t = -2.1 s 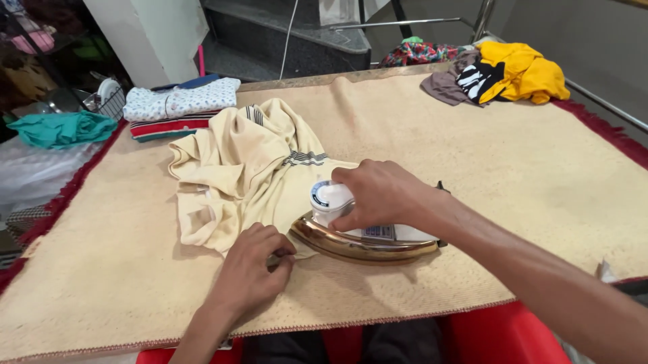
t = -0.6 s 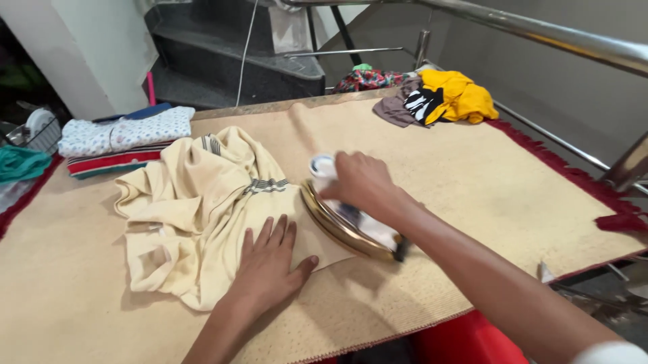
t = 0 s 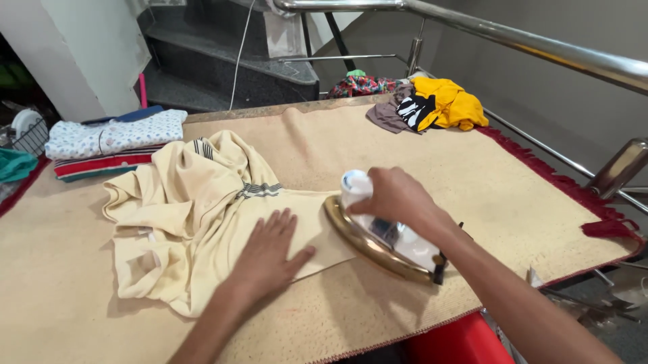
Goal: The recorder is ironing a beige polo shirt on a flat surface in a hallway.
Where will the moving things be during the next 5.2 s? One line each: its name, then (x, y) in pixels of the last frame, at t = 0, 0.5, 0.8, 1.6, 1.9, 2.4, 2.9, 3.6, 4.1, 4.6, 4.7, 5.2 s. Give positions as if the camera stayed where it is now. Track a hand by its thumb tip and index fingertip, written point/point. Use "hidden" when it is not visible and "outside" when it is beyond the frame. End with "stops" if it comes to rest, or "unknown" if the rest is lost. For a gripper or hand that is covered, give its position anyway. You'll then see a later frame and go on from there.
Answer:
white and gold clothes iron: (383, 238) (322, 196) (340, 260) (299, 247) (315, 197) (342, 251) (336, 208) (307, 197) (432, 204) (497, 203) stops
beige polo shirt with dark stripes: (202, 217) (211, 212) (201, 215) (194, 216) (202, 207) (197, 219) (204, 215) (202, 213) (236, 203) (234, 207) (234, 207) (198, 239)
left hand: (316, 247)/(297, 211) (295, 248)/(274, 213) (241, 207)/(250, 194) (207, 203)/(232, 190) (248, 213)/(259, 198) (275, 240)/(274, 219) (277, 248)/(277, 230) (275, 248)/(275, 232) (377, 222)/(369, 197) (334, 210)/(336, 190) (282, 215)/(287, 193) (165, 302)/(138, 316)
right hand: (351, 213)/(372, 192) (294, 175)/(315, 157) (303, 248)/(323, 216) (267, 229)/(290, 202) (286, 174)/(306, 156) (308, 231)/(333, 207) (310, 189)/(330, 166) (280, 171)/(299, 154) (408, 179)/(433, 161) (372, 195)/(378, 172) (300, 221)/(303, 197) (221, 294)/(211, 296)

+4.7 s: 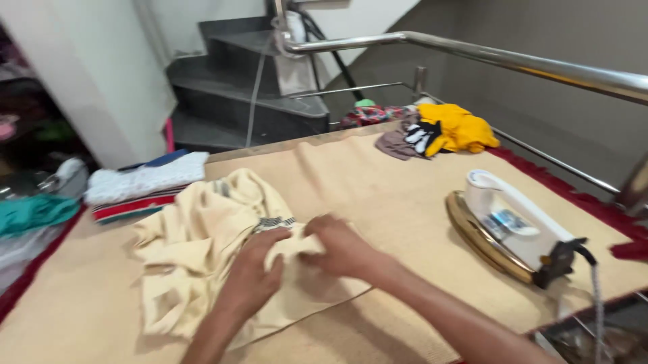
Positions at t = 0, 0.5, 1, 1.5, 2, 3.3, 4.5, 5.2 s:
beige polo shirt with dark stripes: (228, 253) (204, 286) (218, 289) (297, 284) (296, 243) (333, 183) (308, 228) (306, 219)
left hand: (285, 256)/(289, 234) (172, 352)/outside (190, 349)/outside (211, 232)/(203, 232) (191, 171)/(201, 177) (261, 199)/(260, 208) (243, 208)/(224, 224) (257, 192)/(243, 182)
right hand: (303, 260)/(305, 236) (227, 340)/(218, 343) (234, 245)/(227, 239) (339, 248)/(338, 237) (350, 171)/(351, 182) (366, 104)/(358, 108) (364, 187)/(379, 194) (336, 176)/(344, 168)

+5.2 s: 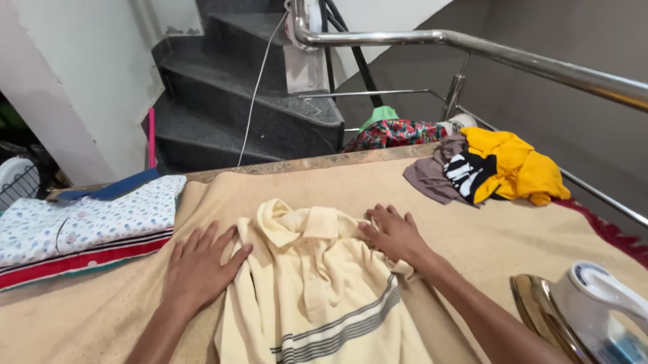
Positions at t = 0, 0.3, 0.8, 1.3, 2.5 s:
beige polo shirt with dark stripes: (319, 293) (308, 299) (336, 287) (319, 305) (337, 265)
left hand: (250, 247)/(232, 225) (167, 258)/(164, 256) (96, 284)/(39, 257) (217, 257)/(214, 238) (255, 298)/(238, 335)
right hand: (361, 225)/(370, 209) (360, 221)/(372, 205) (196, 275)/(211, 240) (327, 235)/(334, 213) (406, 311)/(445, 305)

